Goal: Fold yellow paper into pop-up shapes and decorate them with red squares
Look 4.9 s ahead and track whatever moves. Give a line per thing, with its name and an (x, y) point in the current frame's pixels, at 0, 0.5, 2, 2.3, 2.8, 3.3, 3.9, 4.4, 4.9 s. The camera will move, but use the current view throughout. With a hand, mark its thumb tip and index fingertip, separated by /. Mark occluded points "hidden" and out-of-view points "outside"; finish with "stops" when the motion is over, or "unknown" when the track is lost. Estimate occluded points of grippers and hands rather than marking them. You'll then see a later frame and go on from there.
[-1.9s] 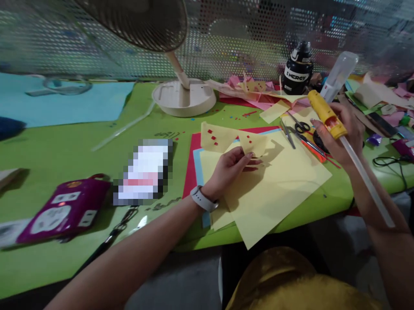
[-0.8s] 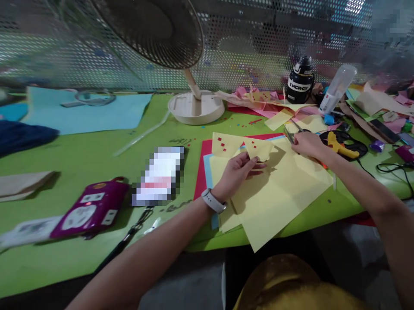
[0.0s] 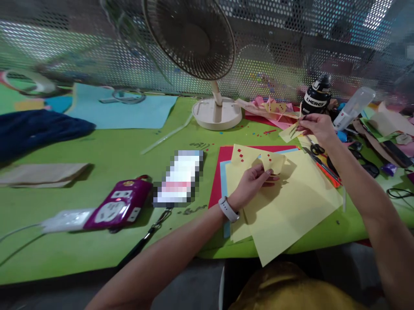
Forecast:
metal tweezers: (298, 121) (288, 123) (276, 127) (276, 127) (275, 129) (274, 129) (274, 129) (275, 127) (277, 125)
right hand: (298, 121)/(299, 121) (283, 122)/(285, 130) (262, 125)/(265, 131) (262, 126)/(265, 131) (261, 128)/(264, 131) (261, 129)/(263, 131) (261, 128)/(263, 131) (262, 126)/(264, 132) (267, 119)/(269, 125)

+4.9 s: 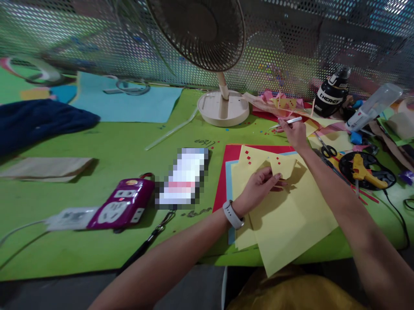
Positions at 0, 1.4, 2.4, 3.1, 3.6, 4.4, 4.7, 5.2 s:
metal tweezers: (287, 123) hidden (282, 129) (285, 127) (290, 109) (311, 160) (312, 163) (312, 164)
left hand: (285, 174)/(275, 181) (286, 175)/(279, 178) (286, 176)/(280, 179) (286, 176)/(280, 180) (286, 173)/(277, 177) stops

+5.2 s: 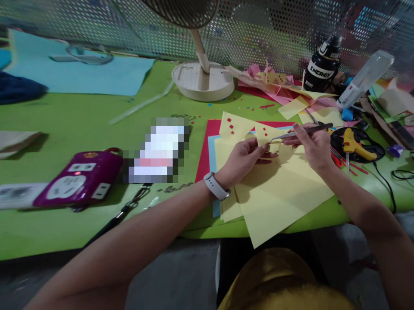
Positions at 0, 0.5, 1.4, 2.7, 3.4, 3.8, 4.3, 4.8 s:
right hand: (292, 124)/(290, 132) (293, 123)/(291, 131) (295, 122)/(293, 129) (296, 121)/(294, 129) (297, 121)/(298, 126) stops

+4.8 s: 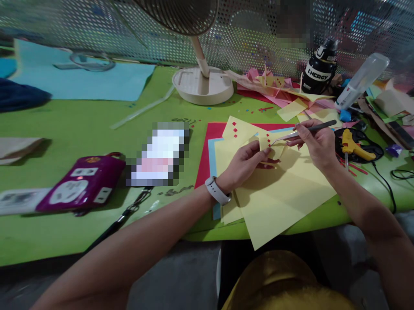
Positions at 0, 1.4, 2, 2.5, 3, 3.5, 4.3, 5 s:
metal tweezers: (305, 131) (295, 134) (295, 135) (296, 134) (306, 125) (304, 141) (315, 139) (315, 139)
folded yellow paper shape with red squares: (256, 130) (254, 134) (253, 133) (254, 129) (270, 134) (264, 134) (293, 97) (284, 80)
tiny red paper square: (269, 144) hidden hidden hidden (285, 144) (276, 147) (301, 113) hidden
left hand: (274, 150)/(270, 153) (275, 148)/(269, 156) (269, 141)/(259, 157) (270, 145)/(269, 147) (253, 129)/(249, 132) (245, 125)/(241, 130) (251, 129)/(258, 129) (270, 152)/(273, 145)
right hand: (295, 124)/(295, 129) (276, 146)/(278, 138) (275, 149)/(277, 137) (278, 145)/(278, 133) (296, 134)/(288, 127) (311, 143)/(300, 142) (310, 111)/(315, 116) (298, 99)/(297, 102)

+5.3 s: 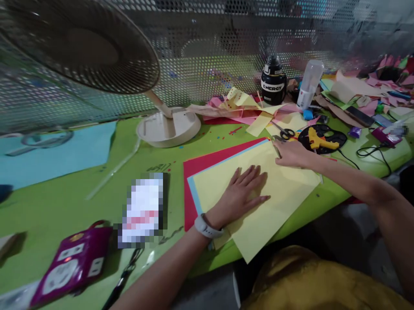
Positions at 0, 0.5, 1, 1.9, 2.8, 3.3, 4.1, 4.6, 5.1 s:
large yellow paper sheet: (263, 194) (263, 194) (263, 194) (265, 194) (263, 187) (235, 204) (253, 173) (247, 174) (251, 169)
left hand: (268, 198)/(268, 174) (260, 190)/(257, 167) (247, 176)/(237, 164) (244, 173)/(236, 165) (246, 171)/(237, 164) (221, 166)/(225, 163) (235, 185)/(220, 194) (233, 184)/(222, 169) (247, 199)/(236, 168)
right hand: (277, 158)/(275, 145) (280, 171)/(276, 161) (281, 209)/(271, 189) (270, 275)/(240, 250) (254, 239)/(238, 225) (265, 230)/(246, 235) (274, 153)/(272, 144) (261, 197)/(251, 181) (269, 190)/(256, 181)

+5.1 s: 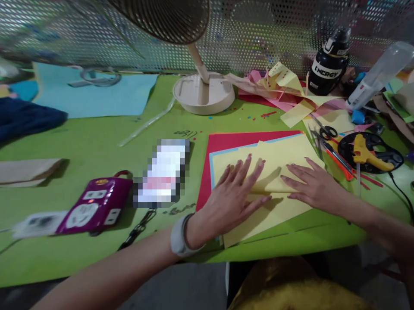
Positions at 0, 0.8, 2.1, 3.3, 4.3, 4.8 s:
large yellow paper sheet: (281, 167) (279, 166) (277, 168) (274, 168) (268, 167) (268, 166)
left hand: (267, 198)/(264, 160) (259, 188)/(266, 164) (260, 192)/(262, 172) (263, 197)/(262, 169) (258, 197)/(263, 168) (258, 198)/(263, 169)
right hand: (291, 194)/(279, 179) (298, 183)/(280, 177) (290, 192)/(279, 177) (288, 193)/(278, 176) (286, 195)/(276, 180) (286, 197)/(276, 184)

